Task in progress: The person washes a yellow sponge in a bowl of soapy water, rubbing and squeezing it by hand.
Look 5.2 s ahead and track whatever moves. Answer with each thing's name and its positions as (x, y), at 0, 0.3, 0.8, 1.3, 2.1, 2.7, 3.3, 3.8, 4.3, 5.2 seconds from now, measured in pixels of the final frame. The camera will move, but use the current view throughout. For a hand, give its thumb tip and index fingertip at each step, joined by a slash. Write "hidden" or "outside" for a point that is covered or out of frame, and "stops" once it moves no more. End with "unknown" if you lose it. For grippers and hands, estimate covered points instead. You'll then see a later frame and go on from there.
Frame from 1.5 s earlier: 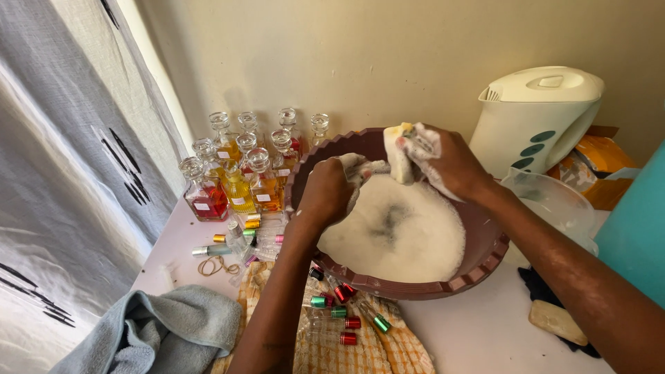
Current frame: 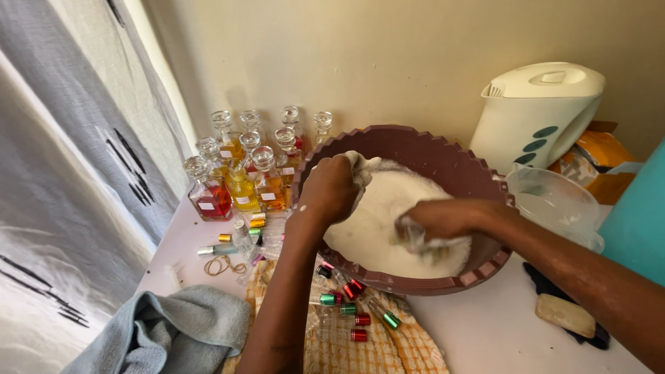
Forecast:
yellow sponge: (418, 239) (398, 153) (377, 144) (378, 122) (362, 145) (388, 159) (387, 173) (381, 223) (373, 147) (368, 149)
left hand: (359, 184)/(359, 169) (353, 160)/(356, 160) (365, 148)/(361, 169) (366, 135)/(370, 163) (356, 145)/(348, 162) (368, 159)/(360, 173) (363, 171)/(350, 178) (349, 162)/(345, 161) (361, 156)/(359, 171) (349, 144)/(346, 161)
right hand: (410, 239)/(404, 237) (396, 142)/(394, 140) (382, 122)/(382, 136) (362, 146)/(372, 111) (378, 135)/(371, 155) (383, 143)/(388, 183) (378, 157)/(377, 176) (367, 222)/(375, 228) (376, 148)/(381, 151) (379, 144)/(372, 144)

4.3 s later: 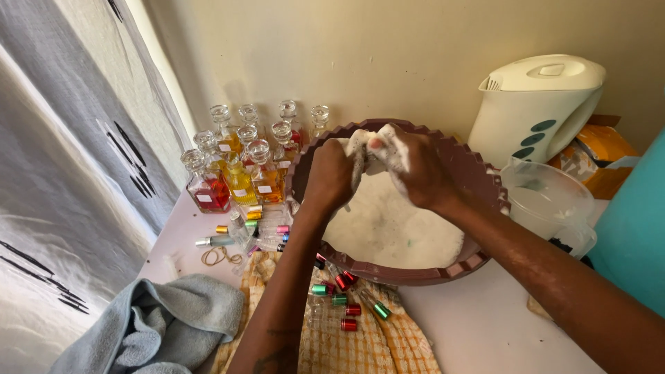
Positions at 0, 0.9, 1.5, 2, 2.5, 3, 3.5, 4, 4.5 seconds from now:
yellow sponge: (372, 145) (366, 148) (364, 154) (358, 164) (370, 164) (369, 147) (383, 123) (402, 130) (357, 243)
left hand: (361, 154)/(359, 169) (348, 143)/(346, 159) (351, 156)/(337, 169) (354, 173)/(344, 177) (368, 178)/(357, 181) (374, 154)/(380, 164) (376, 133)/(367, 141) (377, 137)/(363, 139) (366, 141)/(363, 148)
right hand: (375, 147)/(381, 149) (377, 143)/(370, 142) (387, 166)/(386, 149) (375, 171)/(380, 176) (381, 174)/(381, 161) (389, 151)/(388, 136) (386, 126)/(391, 129) (398, 132)/(394, 145) (342, 243)/(366, 252)

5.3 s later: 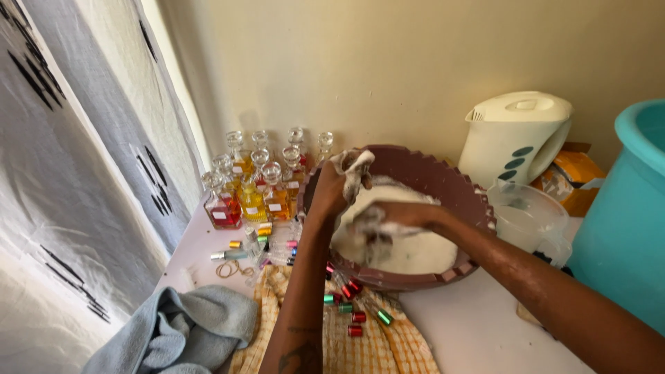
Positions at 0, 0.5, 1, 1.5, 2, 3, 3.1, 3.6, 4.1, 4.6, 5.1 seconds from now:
yellow sponge: (355, 241) (352, 219) (347, 218) (376, 250) (377, 148) (380, 154) (379, 146) (390, 150) (399, 165) (389, 179) (388, 179)
left hand: (370, 159)/(372, 166) (372, 160)/(372, 167) (362, 154)/(363, 157) (357, 160)/(360, 164) (334, 155)/(343, 148) (361, 161)/(374, 169) (370, 166)/(377, 171) (389, 169)/(392, 170) (357, 183)/(354, 182) (355, 189)/(356, 191) (358, 188)/(358, 191)
right hand: (355, 234)/(357, 241) (355, 230)/(354, 234) (357, 225)/(354, 222) (378, 243)/(378, 245) (388, 144)/(390, 148) (374, 173)/(388, 147) (379, 164)/(391, 140) (383, 146)/(388, 149) (405, 180)/(400, 159) (395, 185)/(397, 190) (390, 180)/(398, 188)

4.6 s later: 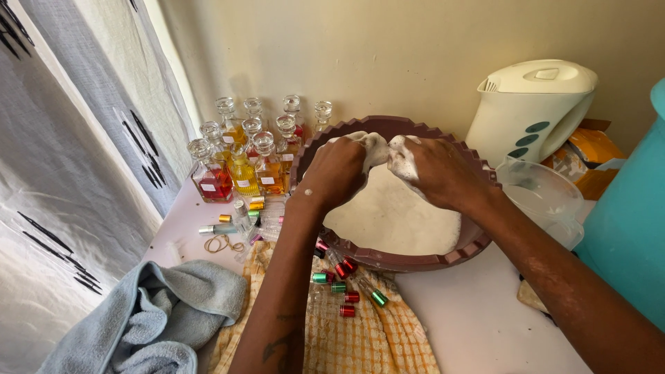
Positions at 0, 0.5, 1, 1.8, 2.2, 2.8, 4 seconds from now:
yellow sponge: (397, 155) (396, 155) (409, 149) (402, 139) (394, 149) (381, 151) (395, 178)
left hand: (359, 164)/(360, 167) (363, 164)/(363, 167) (356, 162)/(357, 163) (364, 158)/(373, 142) (365, 152)/(367, 154) (367, 152)/(368, 153) (364, 192)/(375, 190)
right hand: (403, 161)/(405, 168) (398, 156)/(405, 165) (409, 154)/(403, 145) (390, 155)/(394, 135) (389, 154)/(393, 142) (388, 151)/(397, 153) (403, 185)/(399, 185)

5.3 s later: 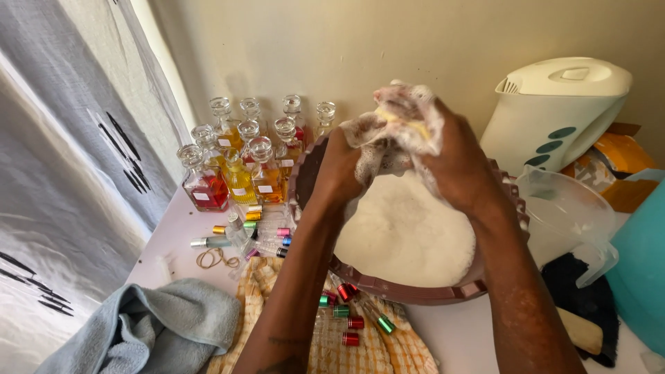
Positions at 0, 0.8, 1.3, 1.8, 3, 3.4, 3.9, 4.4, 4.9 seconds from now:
yellow sponge: (403, 121) (394, 117) (398, 128) (409, 128) (429, 124) (410, 132) (415, 133) (430, 222) (425, 121)
left hand: (406, 131)/(408, 119) (386, 121)/(386, 124) (395, 135)/(392, 123) (401, 132)/(410, 123) (421, 125)/(431, 137) (399, 137)/(395, 138) (401, 135)/(396, 135) (401, 127)/(399, 148) (393, 123)/(396, 145)
right hand: (402, 142)/(404, 109) (396, 135)/(397, 115) (402, 135)/(410, 115) (423, 131)/(427, 118) (436, 125)/(432, 121) (421, 141)/(415, 124) (426, 133)/(419, 128) (441, 218)/(427, 209) (441, 130)/(436, 116)

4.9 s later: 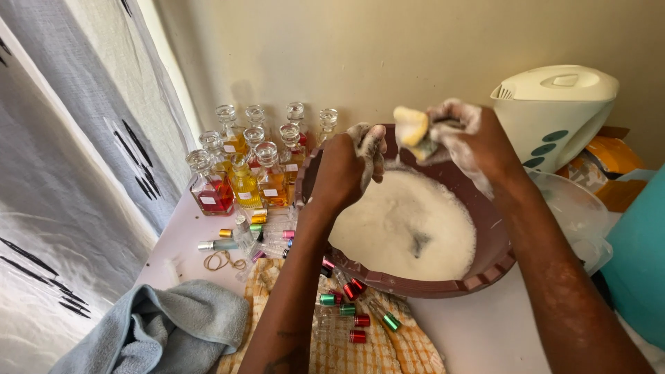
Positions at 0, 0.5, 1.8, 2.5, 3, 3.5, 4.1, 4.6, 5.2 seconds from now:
yellow sponge: (414, 132) (386, 135) (398, 123) (405, 133) (400, 150) (403, 156) (400, 245) (396, 131) (391, 124)
left hand: (383, 133)/(386, 154) (382, 144)/(391, 148) (388, 147)/(393, 155) (396, 136)/(392, 150) (390, 146)/(399, 157) (381, 149)/(390, 165) (376, 161)/(381, 160) (363, 145)/(372, 158) (372, 152)/(376, 152)
right hand: (429, 140)/(424, 127) (414, 139)/(412, 129) (406, 130)/(404, 116) (414, 139)/(414, 107) (406, 149)/(400, 150) (417, 157)/(408, 147) (404, 242)/(390, 230) (399, 126)/(398, 119) (395, 125)/(390, 119)

